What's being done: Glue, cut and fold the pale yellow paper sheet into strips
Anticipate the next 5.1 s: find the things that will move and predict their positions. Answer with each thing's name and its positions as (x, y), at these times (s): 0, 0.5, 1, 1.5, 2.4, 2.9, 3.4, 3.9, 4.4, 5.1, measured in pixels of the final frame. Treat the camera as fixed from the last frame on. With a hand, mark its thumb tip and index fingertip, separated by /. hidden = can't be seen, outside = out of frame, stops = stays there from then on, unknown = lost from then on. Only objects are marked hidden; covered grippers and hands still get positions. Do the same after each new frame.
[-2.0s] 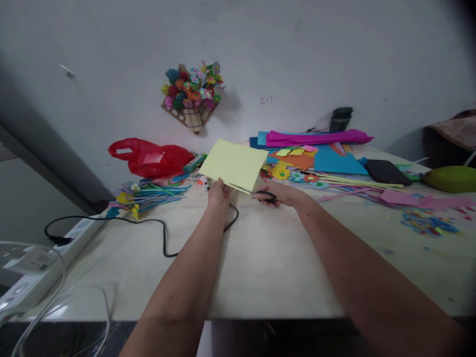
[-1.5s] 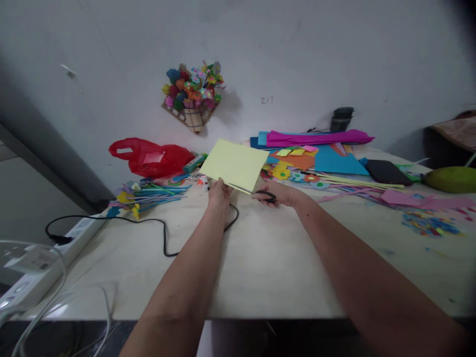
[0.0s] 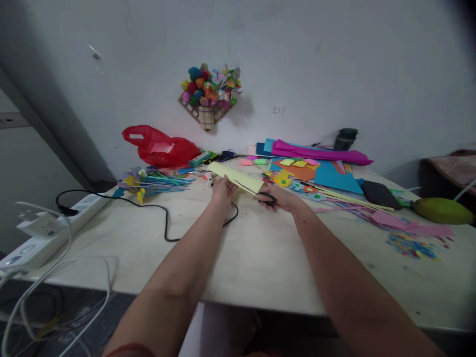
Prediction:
right hand: (256, 199)/(261, 204) (255, 200)/(262, 204) (256, 199)/(260, 204) (257, 200)/(262, 203) (257, 201)/(261, 201) (257, 202)/(263, 202) (258, 201)/(263, 203) (256, 199)/(265, 197) (254, 199)/(258, 192) (255, 195)/(252, 193)

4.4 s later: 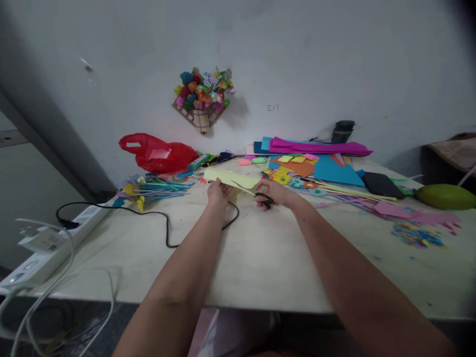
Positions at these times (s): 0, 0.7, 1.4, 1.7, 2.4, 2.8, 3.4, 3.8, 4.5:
pale yellow paper sheet: (232, 178) (233, 179) (236, 170) stops
right hand: (254, 199)/(257, 191) (255, 195)/(252, 192) (255, 195)/(254, 202) (256, 195)/(253, 202) (253, 196)/(251, 203) (253, 197)/(251, 203) (253, 199)/(255, 204) stops

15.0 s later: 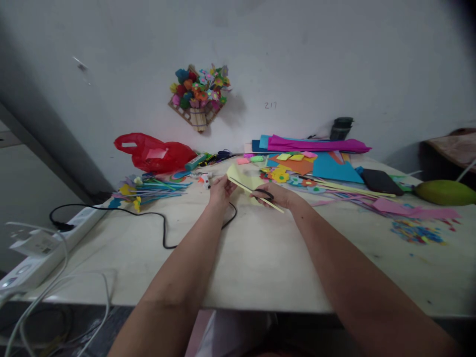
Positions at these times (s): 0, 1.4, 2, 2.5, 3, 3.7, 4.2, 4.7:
left hand: (229, 174)/(228, 176) (229, 175)/(228, 177) (230, 176)/(227, 178) (228, 175)/(227, 177) (228, 176)/(227, 177) (233, 178)/(233, 178) (235, 178)/(234, 179) (239, 178)/(236, 180)

